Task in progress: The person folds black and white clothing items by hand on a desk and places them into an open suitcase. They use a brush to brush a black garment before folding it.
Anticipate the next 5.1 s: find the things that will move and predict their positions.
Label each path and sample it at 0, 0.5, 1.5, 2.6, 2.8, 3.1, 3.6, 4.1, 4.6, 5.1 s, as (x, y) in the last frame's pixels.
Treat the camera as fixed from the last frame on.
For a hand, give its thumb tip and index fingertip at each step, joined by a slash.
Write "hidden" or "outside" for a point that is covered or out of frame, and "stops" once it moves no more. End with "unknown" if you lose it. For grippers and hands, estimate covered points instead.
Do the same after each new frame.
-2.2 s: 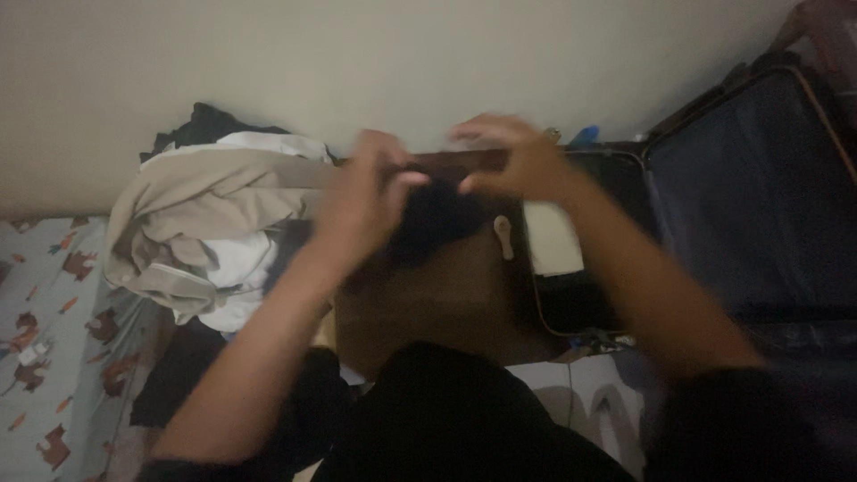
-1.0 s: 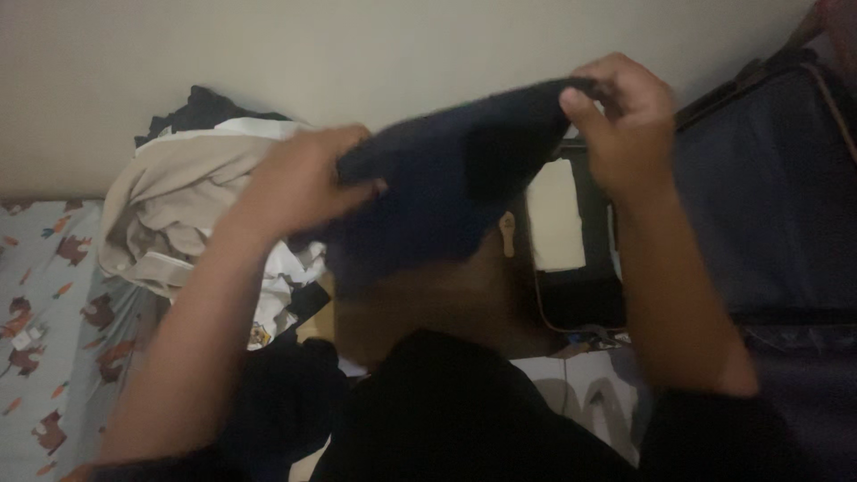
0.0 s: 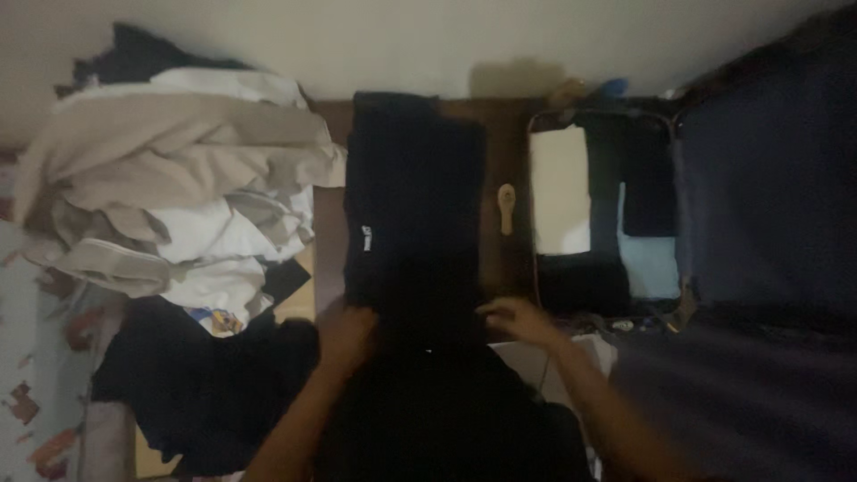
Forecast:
dark navy Everlast shirt: (416, 228) (424, 215) (428, 192) (424, 202) (421, 211) (416, 214) (423, 232) stops
left hand: (371, 327)/(374, 316) (404, 263)/(400, 247) (440, 180)/(430, 147) (435, 267)/(421, 235) (437, 270)/(411, 235) (415, 280)/(392, 248) (414, 315)/(396, 283) (407, 368)/(413, 327) (414, 361)/(427, 348) (415, 329)/(404, 301)
right hand: (489, 322)/(480, 315) (464, 273)/(468, 256) (432, 148)/(444, 122) (424, 236)/(423, 207) (449, 258)/(459, 230) (450, 271)/(460, 244) (461, 295)/(472, 269) (469, 346)/(464, 313) (466, 355)/(460, 351) (463, 318)/(467, 300)

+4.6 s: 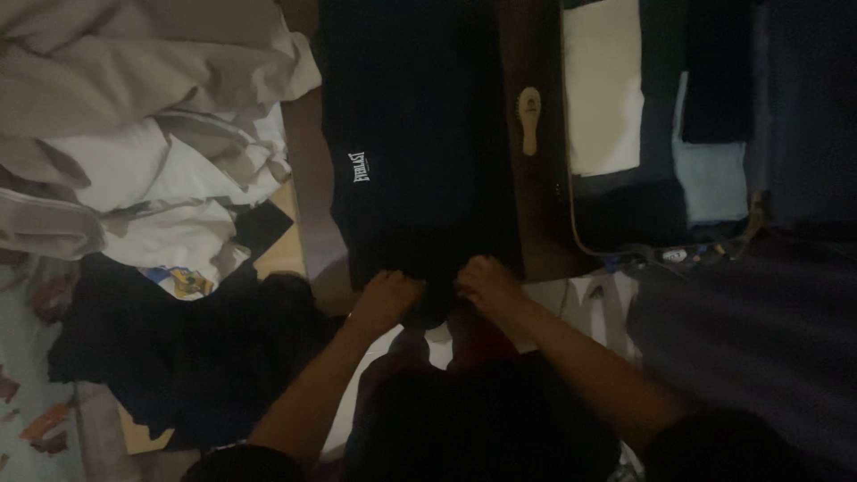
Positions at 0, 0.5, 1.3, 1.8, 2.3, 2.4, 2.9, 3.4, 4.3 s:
dark navy Everlast shirt: (420, 134) (418, 136) (422, 148) (420, 151) (417, 151) (418, 151) (416, 147) (422, 137) (425, 139)
left hand: (404, 298)/(421, 283) (403, 265)/(388, 228) (395, 242)/(373, 231) (394, 277)/(370, 244) (375, 289)/(357, 257) (375, 291)/(359, 257) (426, 258)/(403, 216) (427, 258)/(406, 216) (374, 311)/(391, 269)
right hand: (469, 289)/(461, 284) (465, 248)/(472, 222) (451, 231)/(458, 205) (470, 253)/(491, 232) (495, 279)/(501, 271) (496, 270)/(502, 263) (451, 250)/(464, 213) (452, 246)/(467, 209) (489, 287)/(472, 260)

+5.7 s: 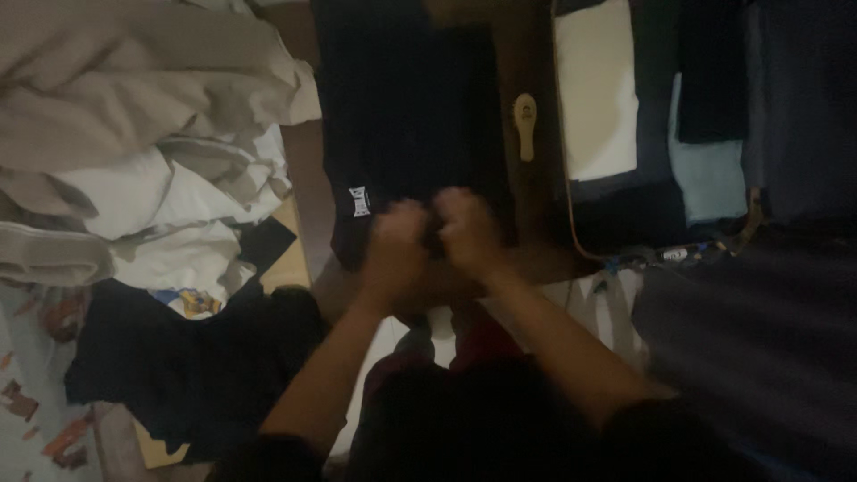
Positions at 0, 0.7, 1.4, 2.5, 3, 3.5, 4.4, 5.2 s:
dark navy Everlast shirt: (416, 141) (416, 144) (406, 135) (403, 124) (406, 136) (406, 153) (409, 185) (412, 184)
left hand: (418, 245)/(410, 219) (409, 276)/(392, 230) (353, 214)/(349, 213) (391, 237)/(369, 194) (348, 77)/(309, 45) (341, 92)/(337, 78) (362, 196)/(341, 181) (361, 170)/(343, 164)
right hand: (461, 219)/(457, 200) (450, 266)/(459, 216) (492, 199)/(494, 189) (452, 203)/(463, 161) (442, 93)/(456, 51) (452, 88)/(453, 73) (413, 178)/(421, 162) (428, 152)/(441, 142)

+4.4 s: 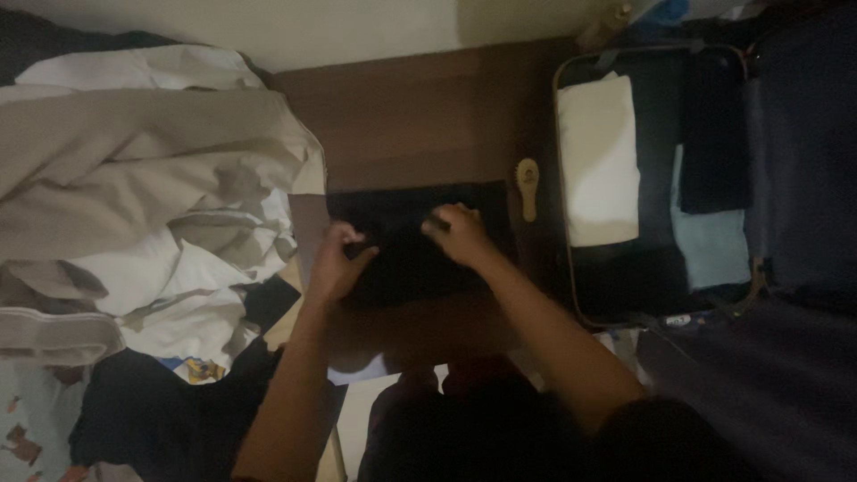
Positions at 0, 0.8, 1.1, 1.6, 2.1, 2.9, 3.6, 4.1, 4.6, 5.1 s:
dark navy Everlast shirt: (420, 244) (423, 242) (422, 247) (423, 245) (425, 244) (447, 206) (438, 200) (440, 205) (439, 218) (440, 211)
left hand: (375, 254)/(354, 240) (375, 231)/(357, 224) (366, 221)/(341, 215) (362, 213)/(339, 206) (415, 266)/(378, 218) (443, 310)/(443, 257) (476, 331)/(456, 275) (440, 278)/(437, 268) (433, 301)/(422, 282) (441, 285)/(431, 283)
right hand: (424, 237)/(432, 220) (439, 211)/(452, 201) (441, 207)/(448, 202) (439, 208)/(443, 191) (442, 237)/(459, 196) (450, 278)/(463, 248) (425, 141)/(446, 100) (448, 283)/(445, 250) (467, 292)/(469, 258) (441, 227)/(469, 204)

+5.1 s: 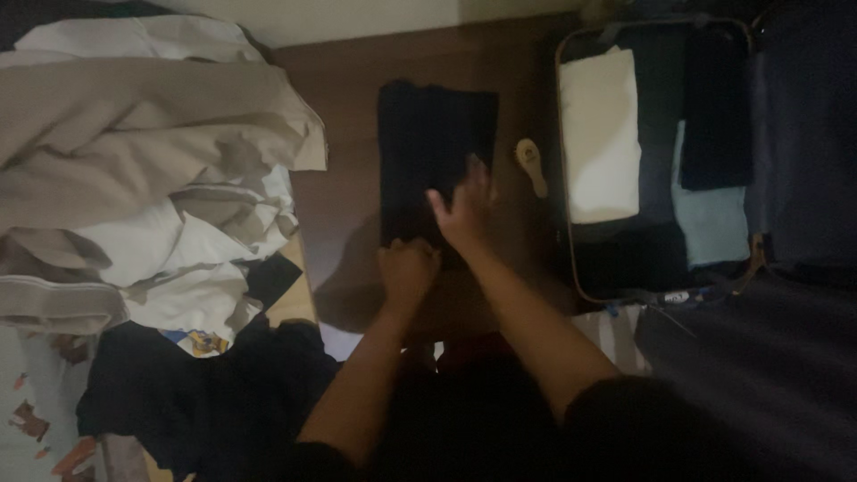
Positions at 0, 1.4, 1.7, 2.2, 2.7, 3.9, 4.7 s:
left hand: (437, 253)/(427, 251) (407, 188)/(393, 187) (442, 195)/(430, 180) (460, 226)/(455, 186) (442, 217)/(421, 186) (461, 250)/(449, 201) (414, 280)/(438, 250)
right hand: (436, 195)/(464, 171) (414, 174)/(427, 135) (451, 160)/(451, 133) (439, 150)/(450, 143) (438, 165)/(465, 140) (456, 154)/(460, 134) (424, 120)/(437, 89)

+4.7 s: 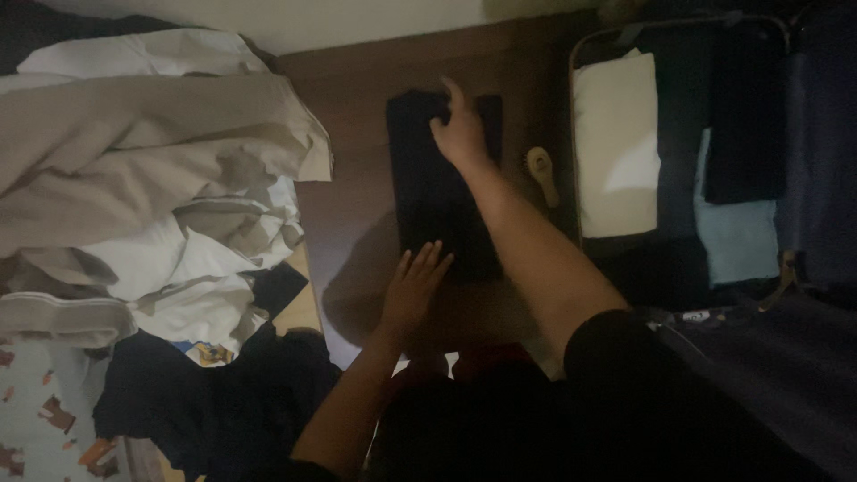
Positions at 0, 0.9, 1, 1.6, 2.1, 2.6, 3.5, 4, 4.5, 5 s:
dark navy Everlast shirt: (446, 187) (440, 193) (442, 191) (445, 199) (439, 212) (441, 201) (439, 212) (440, 210) (441, 209) (407, 228)
left hand: (424, 283)/(449, 253) (460, 295)/(455, 250) (457, 298)/(453, 252) (409, 287)/(432, 260) (405, 235)/(402, 233) (426, 236)/(396, 212) (449, 235)/(433, 204) (433, 218)/(398, 191) (420, 218)/(424, 205) (431, 274)/(402, 241)
right hand: (435, 119)/(449, 86) (428, 123)/(425, 101) (427, 219)/(421, 184) (490, 275)/(479, 259) (481, 228)/(492, 214) (491, 214)/(506, 208) (464, 202)/(471, 173) (463, 205)/(501, 182) (434, 229)/(455, 198) (432, 239)/(437, 208)

